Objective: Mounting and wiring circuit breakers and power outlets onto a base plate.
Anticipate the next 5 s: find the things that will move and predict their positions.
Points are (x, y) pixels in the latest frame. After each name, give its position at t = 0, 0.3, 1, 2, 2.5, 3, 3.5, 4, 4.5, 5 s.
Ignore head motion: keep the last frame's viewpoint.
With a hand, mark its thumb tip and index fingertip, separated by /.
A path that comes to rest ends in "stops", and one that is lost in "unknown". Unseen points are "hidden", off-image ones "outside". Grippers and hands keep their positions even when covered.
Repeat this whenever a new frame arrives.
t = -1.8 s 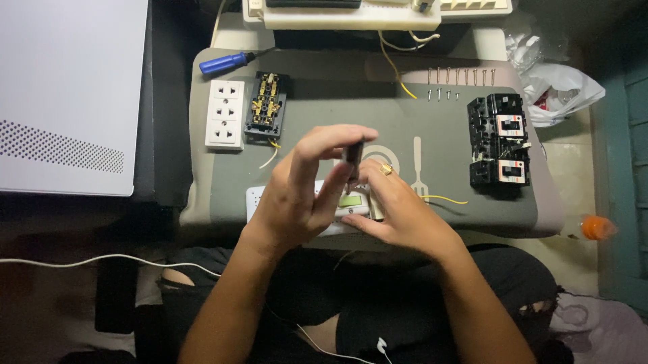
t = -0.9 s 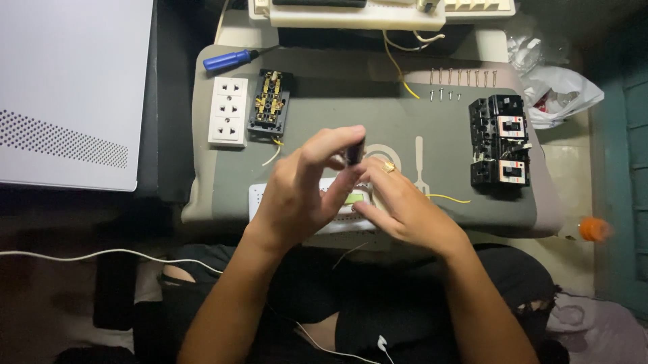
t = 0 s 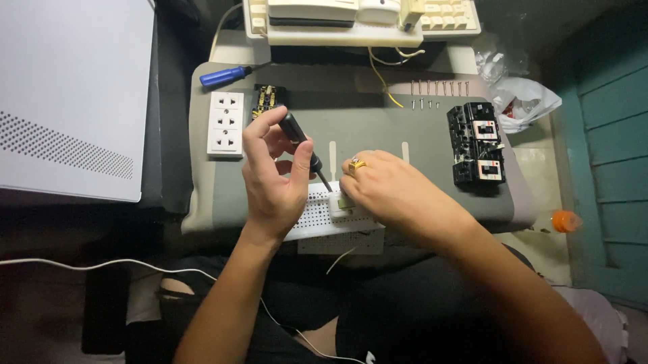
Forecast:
black screwdriver: (305, 150) (303, 149) (306, 149) (306, 150) (324, 170) (351, 188) (373, 199) (364, 191) (360, 189) (362, 195)
left hand: (305, 141)/(279, 109) (305, 141)/(279, 108) (306, 141)/(281, 109) (308, 143)/(280, 110) (338, 178)/(306, 149) (365, 194)/(348, 172) (366, 218)/(376, 194) (365, 212)/(360, 191) (368, 212)/(356, 189) (363, 212)/(368, 191)
right hand: (356, 177)/(354, 182) (351, 185)/(354, 181) (443, 120)/(447, 115) (440, 131)/(445, 115) (366, 226)/(356, 175) (354, 216)/(352, 193) (357, 226)/(351, 191) (359, 220)/(348, 188) (364, 221)/(349, 190) (358, 221)/(351, 194)

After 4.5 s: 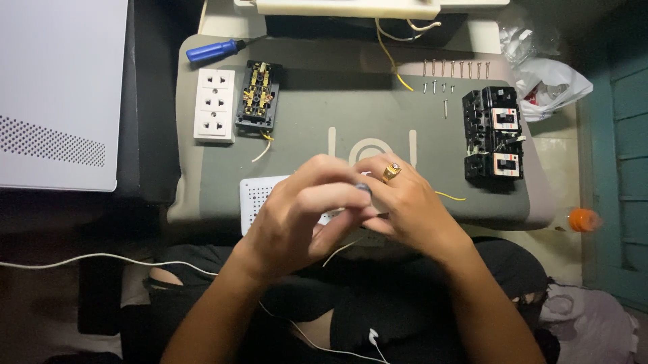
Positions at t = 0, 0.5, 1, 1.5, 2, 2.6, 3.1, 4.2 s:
black screwdriver: (362, 190) (365, 197) (357, 193) (359, 201) (358, 199) (359, 186) (345, 177) (349, 174)
left hand: (372, 216)/(358, 193) (365, 215)/(372, 194) (368, 210)/(357, 188) (374, 218)/(360, 204) (375, 215)/(361, 200) (356, 206)/(355, 184) (352, 195)/(332, 166) (346, 188)/(343, 153)
right hand: (367, 217)/(352, 183) (360, 217)/(353, 187) (359, 215)/(353, 187) (347, 215)/(352, 191) (356, 215)/(356, 195) (353, 211)/(353, 189) (349, 205)/(348, 191) (357, 210)/(352, 198)

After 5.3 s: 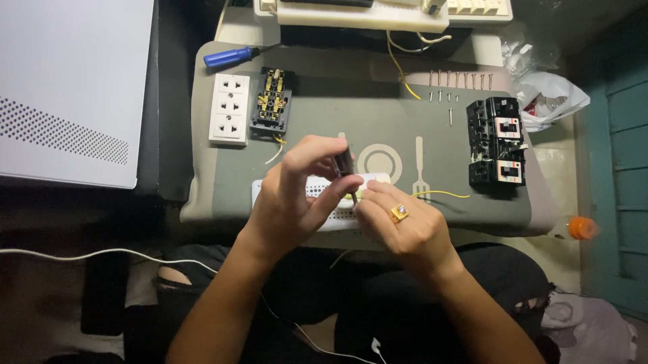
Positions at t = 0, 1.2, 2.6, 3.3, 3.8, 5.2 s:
black screwdriver: (347, 170) (303, 154) (319, 147) (318, 141) (323, 141) (308, 160)
long silver screw: hidden hidden (376, 179) (435, 136) (439, 122) (438, 118)
left hand: (362, 183)/(337, 141) (318, 154)/(289, 106) (331, 168)/(343, 157) (327, 168)/(336, 152) (331, 173)/(342, 155) (322, 236)/(321, 173)
right hand: (360, 210)/(360, 201) (366, 190)/(364, 183) (386, 179)/(392, 170) (445, 141)/(451, 109) (440, 134)/(448, 114) (357, 205)/(350, 174)

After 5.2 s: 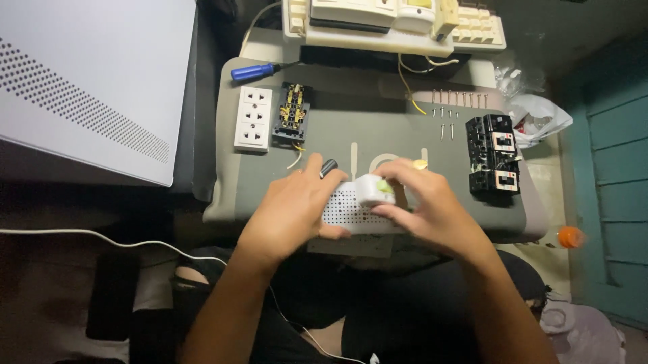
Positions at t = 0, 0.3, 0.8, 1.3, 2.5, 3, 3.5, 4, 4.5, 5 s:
black screwdriver: (328, 169) (328, 168) (330, 170) (328, 168) (329, 168) (327, 169) (330, 170) (330, 172) (341, 159) (409, 176)
white switch with green rocker and wires: (376, 189) (470, 130) (346, 104) (324, 74) (328, 86) stops
cream fuse cover: (397, 200) (397, 200) (397, 200) (397, 200) (398, 197) (394, 190) (389, 135) (353, 91) (366, 94) (366, 94)
white perforated base plate: (336, 207) (338, 205) (339, 208) (338, 206) (343, 202) (341, 201) (340, 206) (339, 207) (346, 208) (324, 214)
left hand: (341, 239)/(340, 181) (340, 228)/(332, 182) (340, 232)/(332, 185) (342, 231)/(335, 181) (346, 234)/(333, 184) (345, 232)/(330, 186) (343, 236)/(329, 188) (342, 237)/(330, 189) (340, 193)/(358, 160) (425, 189)/(417, 155)
right hand: (375, 209)/(370, 180) (460, 169)/(455, 130) (355, 120)/(349, 87) (346, 96)/(332, 58) (396, 214)/(390, 178) (394, 203)/(387, 172) (407, 123)/(392, 133) (372, 90)/(367, 79) (396, 234)/(383, 178) (380, 231)/(386, 212)

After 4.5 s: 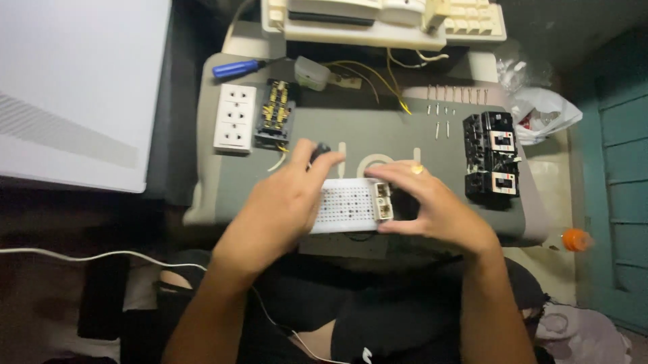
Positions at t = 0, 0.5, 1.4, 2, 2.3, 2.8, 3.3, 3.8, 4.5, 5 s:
black screwdriver: (319, 155) (388, 175) (390, 185) (390, 184) (393, 187) (393, 187) (393, 190) (400, 185) (401, 185) (396, 190)
white perforated base plate: (326, 206) (305, 212) stops
left hand: (319, 191)/(337, 155) (407, 189)/(394, 152) (396, 199)/(403, 165) (384, 204)/(408, 168) (390, 200)/(404, 176) (395, 206)/(399, 184) (398, 204)/(393, 183) (390, 209)/(406, 184) (393, 209)/(405, 186) (394, 208)/(404, 179)
right hand: (383, 232)/(369, 173) (367, 230)/(373, 209) (368, 229)/(361, 184) (369, 230)/(366, 195) (369, 231)/(363, 188) (372, 228)/(364, 192) (374, 227)/(362, 184) (372, 227)/(365, 184) (373, 227)/(365, 183) (379, 228)/(370, 196)

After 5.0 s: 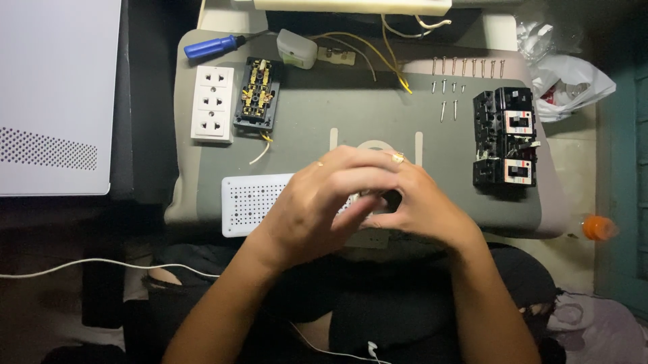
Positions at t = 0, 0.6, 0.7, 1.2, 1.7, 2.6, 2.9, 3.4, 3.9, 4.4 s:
left hand: (383, 207)/(390, 178) (379, 202)/(389, 177) (380, 208)/(392, 186) (380, 206)/(385, 178) (379, 207)/(382, 194) (385, 206)/(371, 186) (380, 209)/(378, 191) (380, 209)/(373, 191) (374, 210)/(382, 184) (375, 214)/(380, 189)

